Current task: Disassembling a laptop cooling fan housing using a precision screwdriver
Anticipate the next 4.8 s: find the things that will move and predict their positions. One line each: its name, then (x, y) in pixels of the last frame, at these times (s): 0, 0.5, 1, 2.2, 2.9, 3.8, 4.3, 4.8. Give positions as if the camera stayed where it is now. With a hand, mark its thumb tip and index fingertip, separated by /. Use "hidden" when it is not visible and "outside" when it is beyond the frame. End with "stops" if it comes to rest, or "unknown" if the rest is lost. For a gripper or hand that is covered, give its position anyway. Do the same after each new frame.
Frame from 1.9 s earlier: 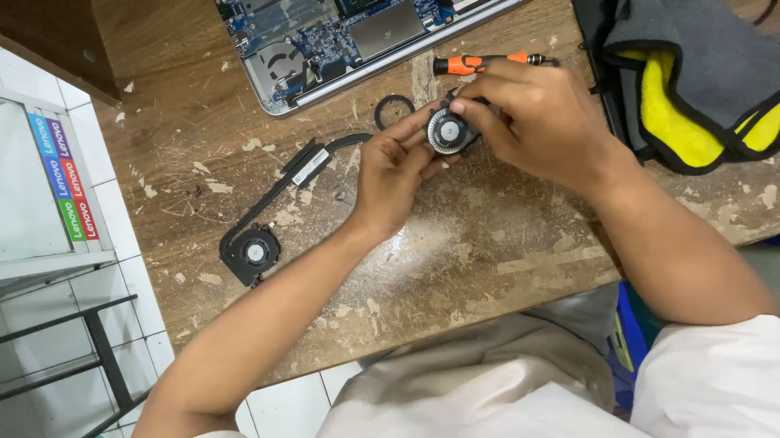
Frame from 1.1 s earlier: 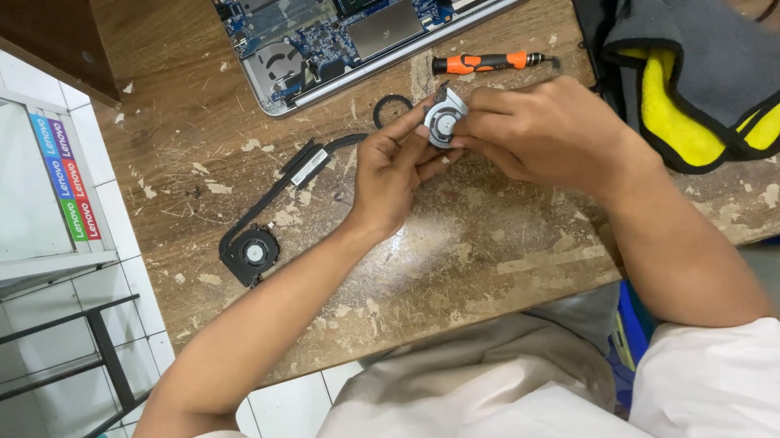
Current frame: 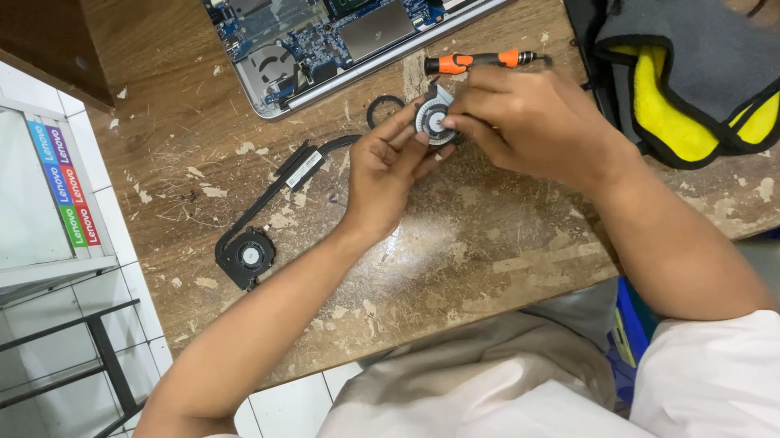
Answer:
small round blower fan: (438, 120) (446, 136) (441, 125) (431, 121) (440, 125) (439, 121) (450, 136) (445, 167)
black heat pipe assembly with fan housing: (299, 170) (299, 170) (299, 170) (299, 170) (299, 170) (299, 170) (299, 170) (343, 143)
left hand: (429, 138)/(429, 100) (427, 135)/(438, 104) (418, 133)/(430, 106) (423, 139)/(429, 104) (421, 130)/(432, 101) (417, 128)/(424, 101) (427, 135)/(428, 109) (372, 145)/(364, 127)
right hand: (449, 120)/(458, 115) (432, 123)/(437, 114) (462, 90)/(475, 89) (436, 145)/(439, 139) (450, 128)/(467, 124) (495, 98)/(527, 98) (477, 169)/(461, 90) (458, 197)/(471, 133)

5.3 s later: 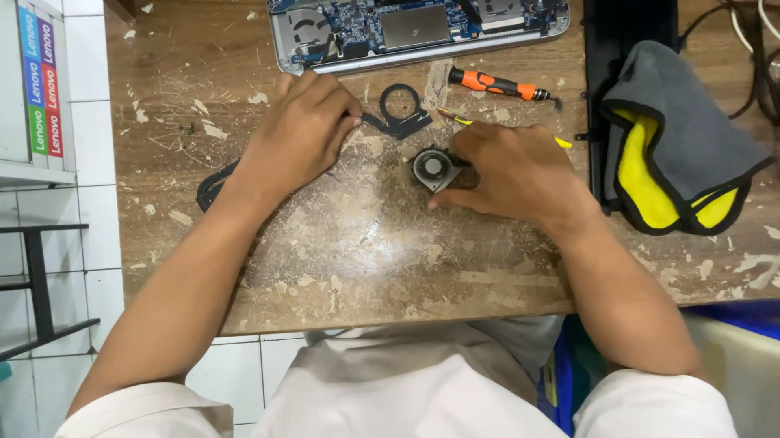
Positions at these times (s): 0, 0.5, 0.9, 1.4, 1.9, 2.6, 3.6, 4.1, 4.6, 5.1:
small round blower fan: (434, 168) (430, 149) (428, 159) (428, 158) (427, 158) (429, 158) (429, 158) (435, 164) (434, 151) (431, 151)
black heat pipe assembly with fan housing: (369, 120) (383, 143) (376, 164) (384, 166) (283, 182) (298, 175) (318, 164) (320, 167) (311, 158) (289, 167)
left hand: (358, 122)/(354, 119) (385, 154)/(388, 138) (389, 175)/(394, 153) (390, 173)/(394, 160) (417, 193)/(398, 130) (417, 195)/(423, 145) (426, 196)/(426, 149) (435, 200)/(443, 147) (441, 189)/(433, 121) (409, 156)/(409, 148)
right hand: (433, 208)/(469, 157) (442, 182)/(478, 162) (447, 198)/(442, 118) (447, 192)/(435, 138) (441, 193)/(431, 133) (447, 193)/(437, 133) (446, 186)/(440, 136) (447, 168)/(447, 147) (445, 155)/(434, 129) (446, 159)/(432, 127)

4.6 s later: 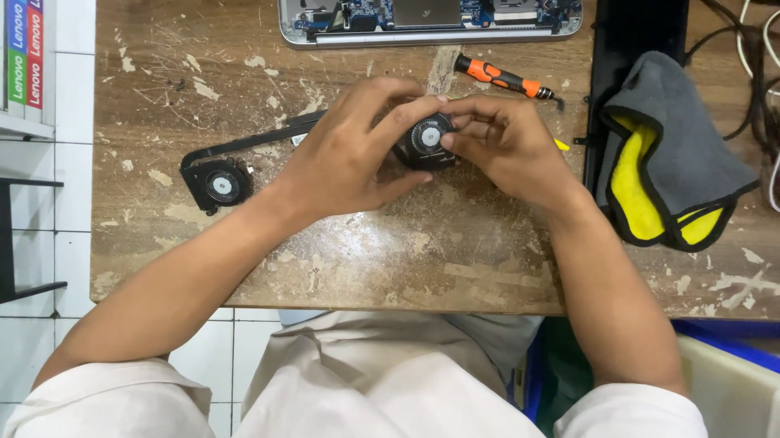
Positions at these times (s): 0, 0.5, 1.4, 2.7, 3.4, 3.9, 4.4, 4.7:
small round blower fan: (430, 136) (428, 136) (420, 147) (441, 125) (430, 129) (429, 137) (426, 145) (427, 146)
black heat pipe assembly with fan housing: (302, 129) (278, 137) (279, 139) (343, 178) (334, 185) (330, 190) stops
orange and black precision screwdriver: (503, 79) (503, 79) (503, 79) (503, 79) (503, 79) (503, 79) (503, 77) (510, 53)
left hand: (433, 176)/(433, 102) (405, 139)/(406, 131) (402, 145)/(386, 150) (422, 126)/(438, 115) (419, 140)/(424, 116) (428, 141)/(435, 132) (424, 152)/(430, 146) (424, 155)/(428, 151)
right hand: (441, 142)/(433, 115) (442, 146)/(431, 112) (437, 155)/(426, 127) (455, 117)/(442, 93) (444, 129)/(439, 107) (440, 137)/(437, 119) (532, 87)/(535, 47) (523, 72)/(525, 54)

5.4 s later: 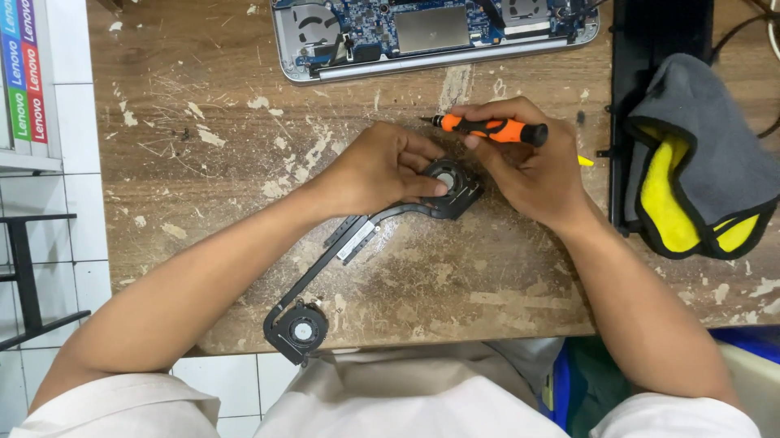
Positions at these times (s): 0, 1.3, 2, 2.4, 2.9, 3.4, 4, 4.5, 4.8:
orange and black precision screwdriver: (494, 129) (535, 111) (537, 111) (536, 117) (533, 114) (543, 116) (501, 128) (484, 130) (480, 131)
left hand: (445, 194)/(446, 166) (436, 165)/(441, 171) (438, 165)/(442, 169) (438, 160)/(444, 165) (438, 158)/(443, 165) (429, 169)/(446, 139) stops
right hand: (468, 140)/(470, 116) (510, 119)/(519, 109) (511, 121)/(520, 108) (506, 129)/(517, 116) (500, 126)/(507, 116) (513, 121)/(537, 99) (484, 148)/(539, 103) (466, 144)/(518, 105) (465, 147)/(509, 112)

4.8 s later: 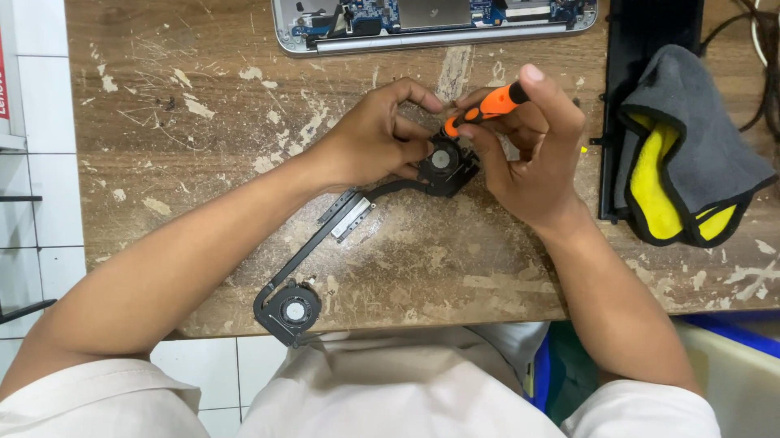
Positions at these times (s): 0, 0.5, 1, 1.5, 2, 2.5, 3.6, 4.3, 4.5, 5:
small round blower fan: (440, 159) (439, 159) (441, 160) (441, 160) (442, 160) (441, 159) (440, 162) (439, 162) (439, 161) (448, 180)
orange and black precision screwdriver: (486, 107) (463, 123) (477, 116) (468, 122) (464, 118) (460, 118) (443, 114) (442, 117) (448, 120) (493, 109)
left hand: (427, 154)/(441, 116) (429, 153)/(444, 119) (428, 153)/(443, 120) (429, 154)/(446, 135) (432, 155)/(456, 128) (433, 152)/(451, 143) (425, 157)/(455, 147) (430, 155)/(446, 152) (430, 155)/(457, 136) (426, 207)/(460, 158)
right hand: (469, 124)/(522, 81) (450, 137)/(486, 108) (447, 130)/(500, 88) (446, 140)/(494, 100) (459, 134)/(486, 95) (446, 137)/(478, 94) (435, 134)/(448, 88) (427, 133)/(446, 101) (436, 137)/(458, 101) (475, 112)/(513, 99)

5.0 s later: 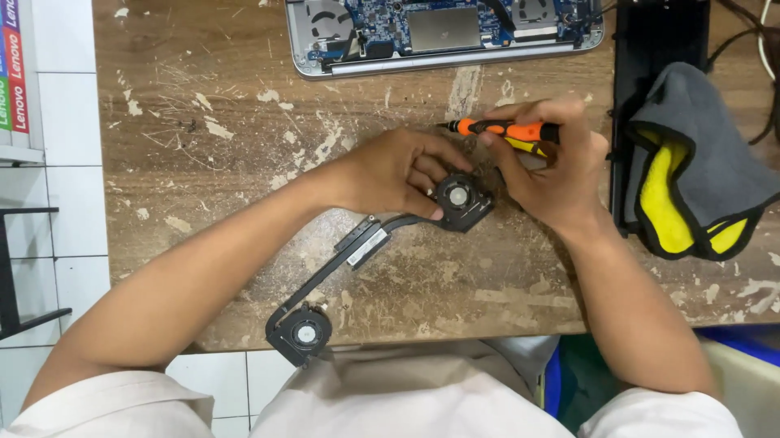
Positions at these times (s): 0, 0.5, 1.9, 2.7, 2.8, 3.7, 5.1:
small round blower fan: (458, 196) (461, 201) (455, 151) (454, 153) (454, 152) (454, 158) (449, 170)
black heat pipe assembly with fan housing: (362, 243) (366, 248) (368, 222) stops
orange and black precision screwdriver: (502, 129) (490, 128) (546, 106) (558, 119) (556, 119) (503, 157) (472, 165)
left hand: (437, 223)/(469, 174) (449, 205)/(473, 191) (444, 150)/(448, 150) (445, 154)/(449, 156) (444, 155)/(449, 153) (438, 158)/(452, 138) (440, 157)/(444, 145)
right hand: (484, 131)/(522, 120) (479, 130)/(495, 128) (550, 94)/(579, 71) (541, 114)/(589, 82) (537, 114)/(590, 77) (482, 171)/(543, 130) (463, 171)/(489, 145)

